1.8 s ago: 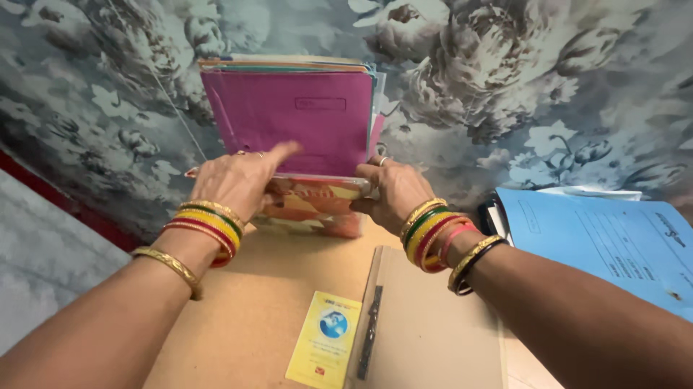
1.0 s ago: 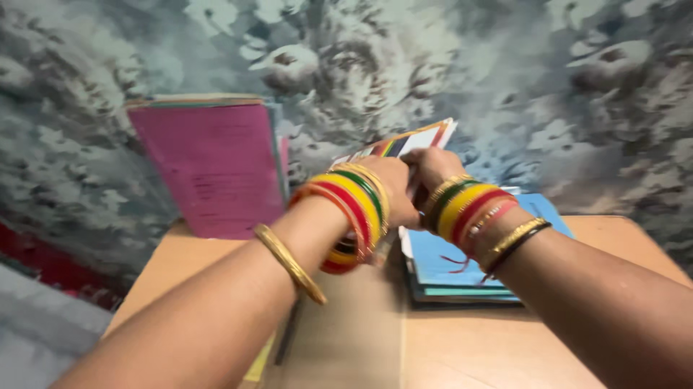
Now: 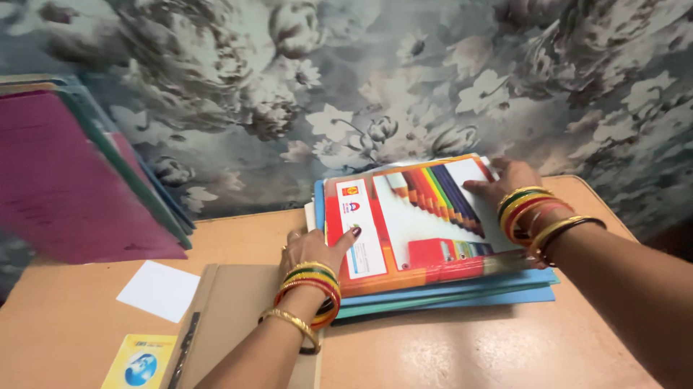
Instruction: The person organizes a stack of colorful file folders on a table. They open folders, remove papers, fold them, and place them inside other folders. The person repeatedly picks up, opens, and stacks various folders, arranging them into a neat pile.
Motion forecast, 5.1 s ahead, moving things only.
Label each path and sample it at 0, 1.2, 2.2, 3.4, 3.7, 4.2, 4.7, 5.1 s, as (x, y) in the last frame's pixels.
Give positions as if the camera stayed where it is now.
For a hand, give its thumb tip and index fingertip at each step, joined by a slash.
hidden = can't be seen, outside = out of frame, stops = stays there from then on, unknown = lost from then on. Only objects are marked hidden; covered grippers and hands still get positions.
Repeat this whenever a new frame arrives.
pink file folders: (70, 186) (70, 186) (53, 203) (364, 223) (410, 224) (399, 224) (401, 219) (401, 219)
left hand: (357, 238)/(319, 245) (200, 238)/(190, 215) outside (456, 250)/(461, 242) (381, 238)/(368, 211) (348, 238)/(305, 213) (319, 233)/(293, 213) (117, 210)/(66, 154)
right hand: (464, 188)/(496, 164) (335, 225)/(334, 186) (107, 184)/(80, 120) (453, 191)/(454, 179) (479, 204)/(493, 191) (464, 213)/(473, 192) (441, 219)/(443, 186) (261, 203)/(250, 164)

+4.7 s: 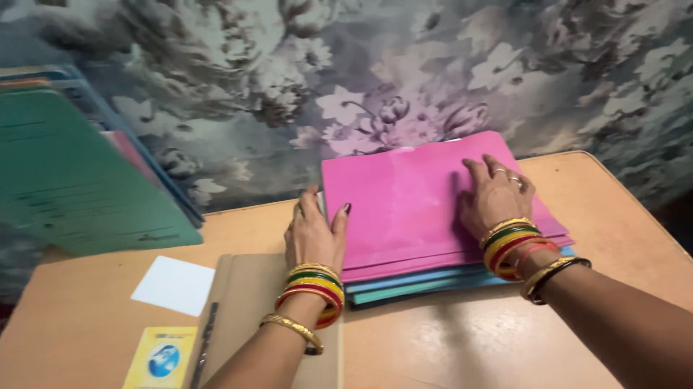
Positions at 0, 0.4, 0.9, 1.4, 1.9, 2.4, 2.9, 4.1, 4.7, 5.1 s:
green file folders: (70, 178) (70, 178) (70, 178) (89, 188) (232, 183) (368, 204) (424, 210) (452, 202) (437, 165) (404, 139)
left hand: (343, 211)/(315, 192) (136, 191)/(80, 131) (19, 183)/outside outside (210, 191)/(187, 161) (473, 228)/(475, 218) (376, 209)/(348, 189) (345, 254)/(327, 241) (311, 114)/(312, 78) (331, 140)/(198, 68)
right hand: (466, 195)/(469, 161) (285, 181)/(273, 140) (108, 164)/(45, 82) (119, 128)/(93, 92) (233, 49)/(263, 80) (459, 181)/(473, 138) (498, 187)/(504, 160) (368, 220)/(371, 200) (397, 133)/(332, 23) (455, 29)/outside

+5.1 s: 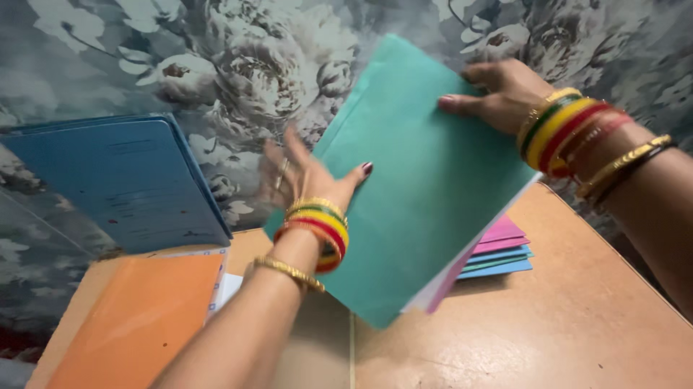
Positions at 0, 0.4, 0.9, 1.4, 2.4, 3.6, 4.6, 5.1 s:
green file folders: (406, 178) (429, 213) (427, 229) (436, 231) (432, 214) stops
orange file folders: (132, 324) (132, 324) (132, 324) (132, 324) (132, 324) (167, 352) (113, 285) (45, 282)
left hand: (360, 171)/(279, 126) (394, 243)/(333, 211) (421, 304)/(391, 230) (380, 243)/(360, 237) (316, 270)/(304, 255) (142, 343)/(91, 364) (66, 300)/(47, 290) outside
right hand: (438, 106)/(460, 77) (505, 190)/(519, 191) (450, 299)/(432, 236) (420, 301)/(405, 246) (344, 279)/(339, 249) (234, 349)/(233, 305) (236, 216)/(233, 221) (193, 237)/(183, 224)

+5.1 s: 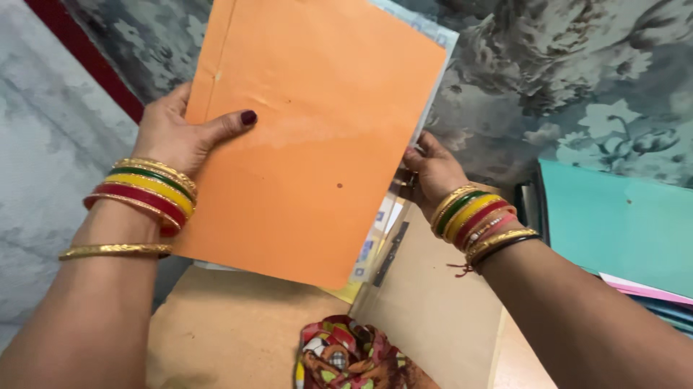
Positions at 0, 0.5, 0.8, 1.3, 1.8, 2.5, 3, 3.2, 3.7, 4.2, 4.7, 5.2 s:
orange file folders: (309, 135) (362, 130) (391, 179) (476, 82) (633, 184) (629, 259) (642, 253) stops
blue file folders: (354, 83) (354, 83) (354, 83) (354, 83) (354, 83) (354, 83) (354, 83) (354, 83) (354, 83) (352, 82) (358, 86) (395, 110)
left hand: (252, 116)/(234, 92) (310, 153)/(290, 138) (352, 208)/(340, 192) (440, 102)/(394, 96) (521, 167)/(509, 172) (577, 247)/(518, 211) (557, 227)/(516, 202) (491, 195)/(475, 167) (358, 119)/(350, 102) (390, 133)/(344, 53) (412, 149)/(352, 75) (384, 187)/(380, 130)
right hand: (403, 147)/(394, 130) (448, 131)/(449, 119) (450, 203)/(457, 190) (550, 140)/(621, 120) outside (684, 259)/(688, 251) (663, 236)/(674, 206) (618, 190)/(621, 164) (422, 116)/(443, 72) (401, 80)/(432, 81) (391, 93)/(399, 94) (407, 116)/(430, 60)

